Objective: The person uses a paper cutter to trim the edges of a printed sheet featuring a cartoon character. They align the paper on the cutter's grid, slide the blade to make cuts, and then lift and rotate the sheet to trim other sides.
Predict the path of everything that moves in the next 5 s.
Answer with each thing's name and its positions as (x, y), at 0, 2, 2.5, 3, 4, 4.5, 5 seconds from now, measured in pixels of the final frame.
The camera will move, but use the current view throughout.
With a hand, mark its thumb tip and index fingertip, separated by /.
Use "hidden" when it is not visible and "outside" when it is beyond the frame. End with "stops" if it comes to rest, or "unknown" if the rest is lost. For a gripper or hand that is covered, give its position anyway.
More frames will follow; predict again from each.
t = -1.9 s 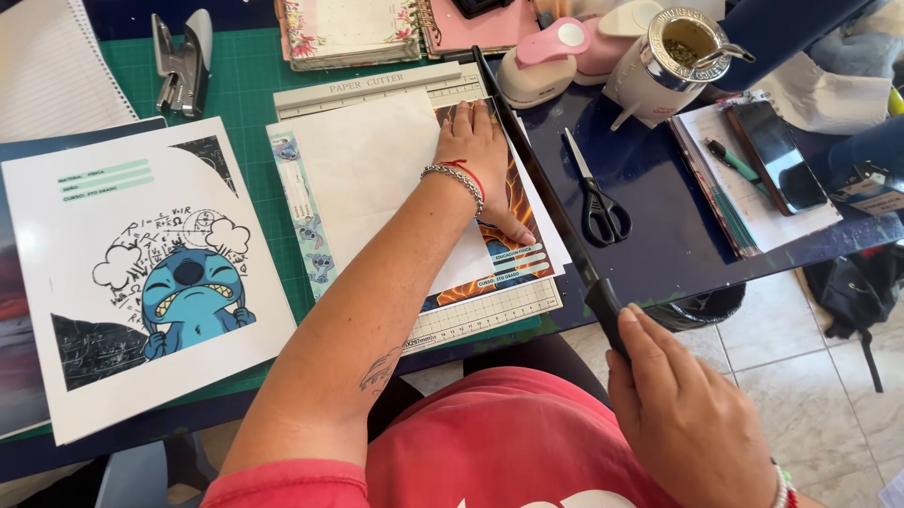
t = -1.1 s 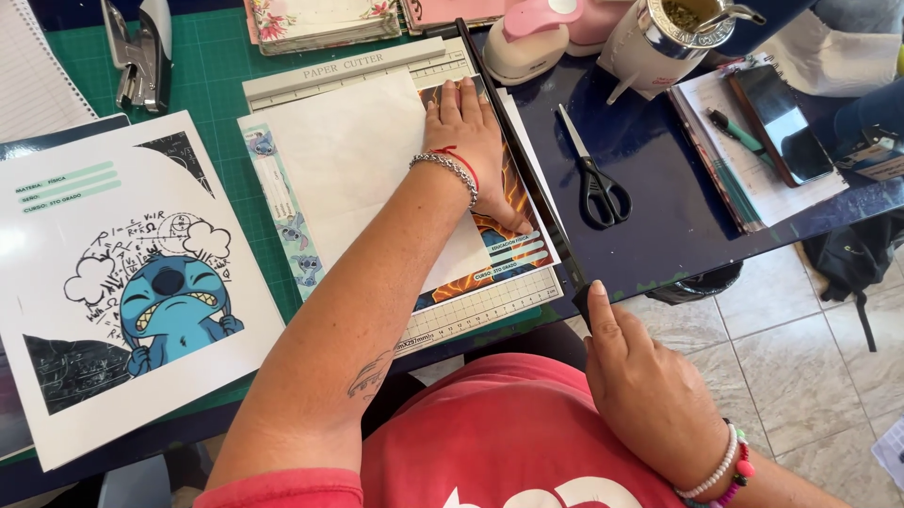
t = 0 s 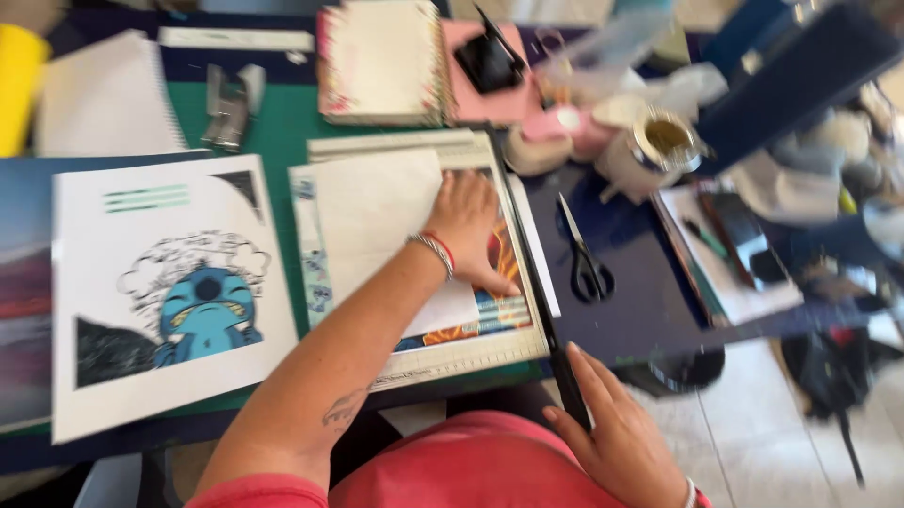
boxing Stitch print: (459, 275) (459, 275) (465, 267) (472, 258) (367, 328) (390, 313) (392, 291)
white sheet with Stitch and math doodles: (172, 289) (172, 289) (168, 304) (216, 367) (408, 475) (404, 448) (419, 432)
white backing sheet with Stitch sticker strip: (374, 237) outside (129, 274) stops
black paper cutter blade arm: (540, 296) (537, 346) stops
left hand: (516, 297)/(492, 186) (94, 311)/(30, 304) (52, 360)/(60, 364) (98, 455)/(106, 431) (293, 438)/(263, 380) (307, 425)/(292, 366) (309, 401)/(304, 361)

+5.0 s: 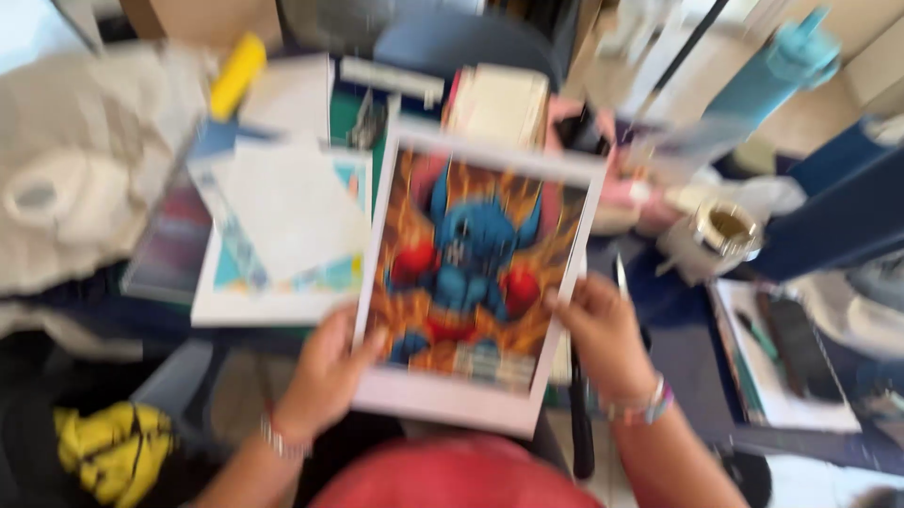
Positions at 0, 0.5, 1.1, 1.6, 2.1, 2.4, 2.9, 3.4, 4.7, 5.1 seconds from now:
boxing Stitch print: (466, 271) (478, 238) (478, 236) (484, 236) (498, 244) (499, 248) (496, 249) (495, 244) (463, 271) (444, 284)
white sheet with Stitch and math doodles: (449, 402) (455, 384) (462, 380) (460, 379) (468, 381) (472, 379) (470, 379) (468, 376) (408, 375) (343, 298)
left hand: (380, 333)/(383, 305) (390, 312)/(391, 278) (386, 313)/(383, 274) (384, 311)/(385, 274) (393, 326)/(390, 288) (397, 327)/(394, 285) (396, 330)/(387, 284) (391, 325)/(391, 279) (363, 305)/(367, 267) (386, 228)/(410, 210)
right hand: (548, 297)/(547, 297) (546, 259)/(550, 252) (558, 262)/(554, 244) (561, 262)/(560, 248) (574, 276)/(575, 267) (580, 276)/(576, 261) (580, 275)/(573, 259) (576, 275)/(573, 257) (544, 318)/(546, 285) (612, 384)/(610, 363)

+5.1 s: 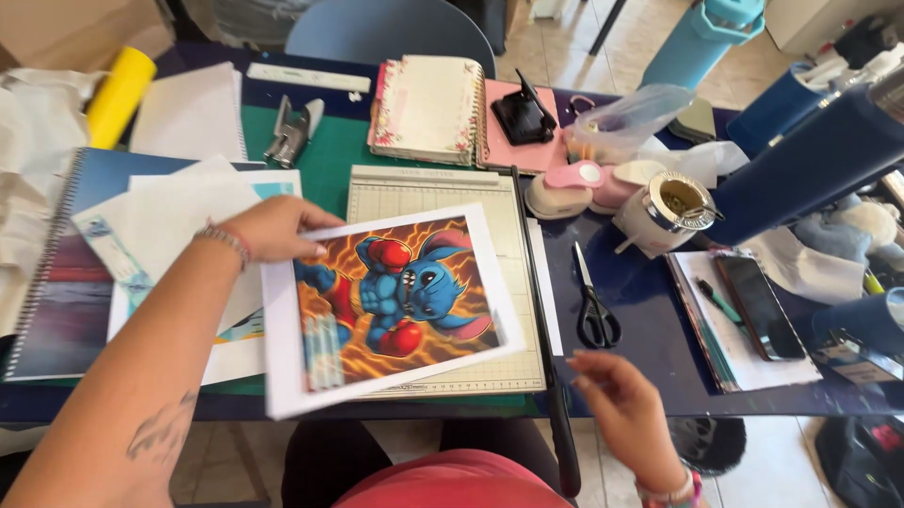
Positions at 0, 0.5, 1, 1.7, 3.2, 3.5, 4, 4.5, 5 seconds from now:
boxing Stitch print: (395, 303) (381, 309) (348, 299) (390, 277) (404, 274) stops
white sheet with Stitch and math doodles: (285, 339) (278, 295) (469, 324) (507, 296) (517, 285) stops
black paper cutter blade arm: (545, 339) (549, 340) (575, 312) (576, 305) (568, 305) (566, 309) stops
left hand: (322, 254)/(346, 230) (464, 371)/(482, 281) (453, 350)/(465, 266) (497, 333)/(502, 248) (518, 329)/(510, 239) stops
right hand: (581, 382)/(577, 361) (562, 459)/(576, 433) (617, 423)/(659, 392) (639, 415)/(672, 389) (619, 427)/(658, 403) (608, 434)/(647, 409) (591, 442)/(624, 422) stops

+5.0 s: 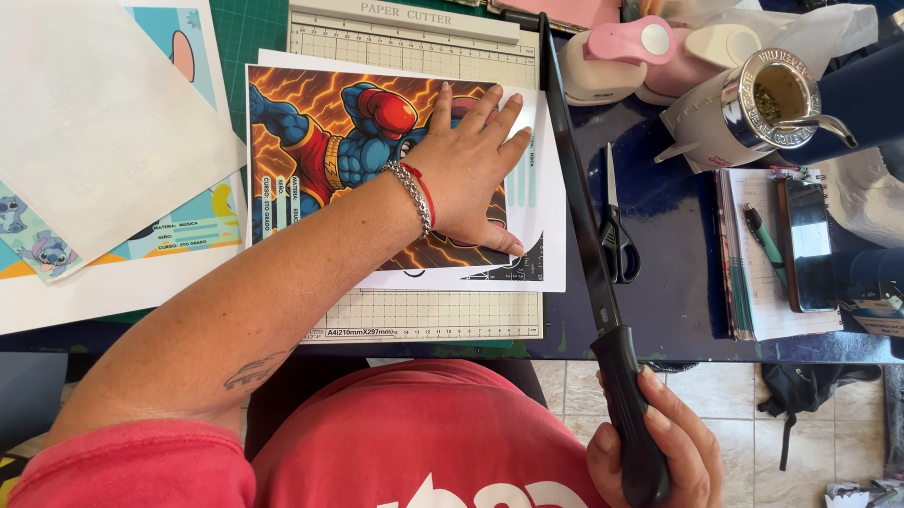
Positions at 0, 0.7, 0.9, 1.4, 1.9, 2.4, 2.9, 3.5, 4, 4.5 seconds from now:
white sheet with Stitch and math doodles: (531, 202) (531, 202) (531, 203) (531, 203) (531, 203) (532, 203) (532, 205) (532, 214) (532, 219) (531, 224)
black paper cutter blade arm: (596, 265) (596, 266) (595, 267) (595, 266) (594, 266) (593, 266) (592, 267) (591, 267) (580, 277) (564, 277)
left hand: (522, 256)/(528, 132) (521, 256)/(527, 132) (521, 257)/(527, 131) (528, 258)/(528, 131) (530, 260)/(527, 131) (533, 260)/(525, 131) (536, 260)/(526, 132) (535, 268)/(523, 132) stops
right hand: (608, 422)/(657, 412) (607, 425)/(655, 415) (607, 424)/(652, 416) (604, 423)/(648, 413) (603, 421)/(649, 412) (603, 422)/(648, 410) (605, 421)/(648, 411) (601, 421)/(643, 412) (585, 425)/(620, 417) (557, 420)/(586, 416)

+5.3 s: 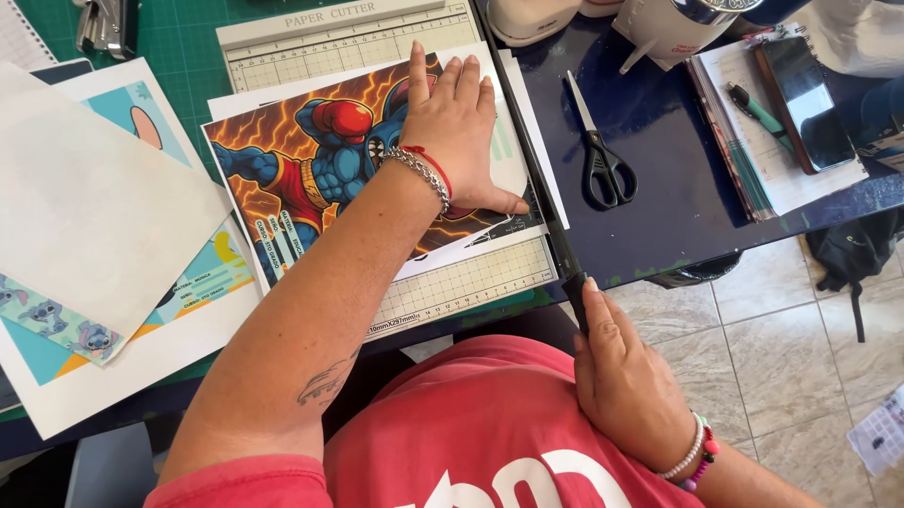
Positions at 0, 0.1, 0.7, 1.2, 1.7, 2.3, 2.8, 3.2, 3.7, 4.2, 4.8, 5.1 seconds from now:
boxing Stitch print: (342, 169) (342, 170) (344, 178) (362, 279) (407, 256) (336, 237) (302, 259) (299, 347) (352, 308) (347, 314) (350, 279) (346, 278)
white sheet with Stitch and math doodles: (508, 167) (510, 167) (496, 163) (371, 120) (234, 220) (475, 244) (461, 223) (474, 292) (519, 225) (497, 254) (491, 241) (484, 237)
black paper cutter blade arm: (544, 198) (545, 200) (675, 269) (657, 267) (652, 268) (658, 263) (584, 191) (549, 168) stops
left hand: (530, 216)/(489, 78) (530, 214)/(488, 78) (524, 205)/(483, 87) (393, 198)/(339, 116) (403, 265)/(340, 162) (248, 214)/(157, 153) (182, 283)/(168, 238) (151, 389)/(78, 311) (175, 417)/(158, 371) (128, 469)/(93, 368) (193, 368)/(158, 295) (190, 376)/(142, 299)
right hand: (578, 347)/(591, 282) (574, 344)/(587, 283) (671, 346)/(733, 298) (682, 315)/(734, 258) (663, 311)/(724, 257) (668, 316)/(728, 260) (643, 286)/(664, 198) (524, 252)/(534, 189) (494, 250)/(487, 211) (480, 240)/(489, 193) (479, 221)/(480, 171) (478, 221)/(479, 173)

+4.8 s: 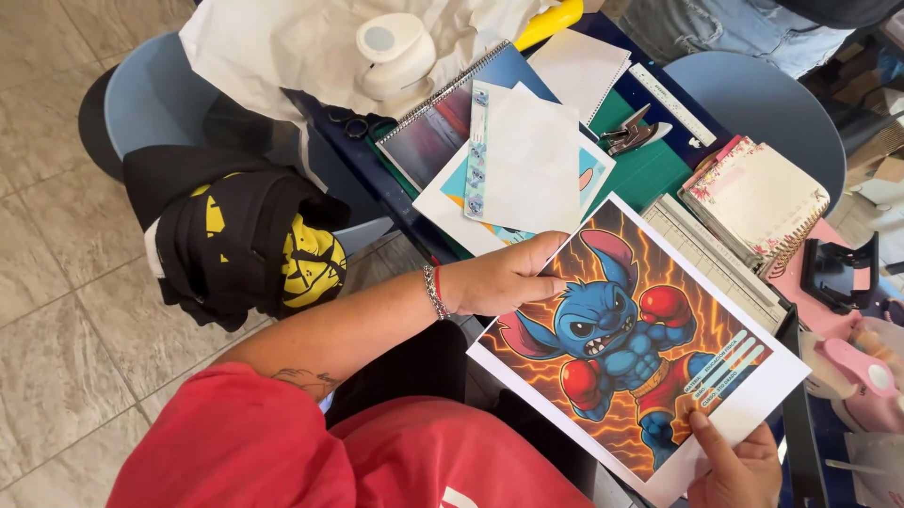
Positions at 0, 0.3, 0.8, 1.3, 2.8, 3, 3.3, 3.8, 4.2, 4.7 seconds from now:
boxing Stitch print: (621, 343) (627, 340) (627, 343) (628, 351) (679, 323) stops
white sheet with Stitch and math doodles: (734, 423) (741, 416) (742, 418) (753, 416) (764, 426) stops
black paper cutter blade arm: (798, 430) (798, 430) (798, 430) (798, 430) (807, 464) (788, 473) (799, 468) stops
left hand: (565, 283)/(593, 249) (567, 285)/(596, 245) (570, 282)/(595, 232) (574, 286)/(597, 240) (650, 265)/(654, 265) stops
right hand: (694, 411)/(720, 393) (699, 410)/(722, 393) (694, 407)/(716, 393) (690, 409)/(712, 394) outside outside outside outside outside outside

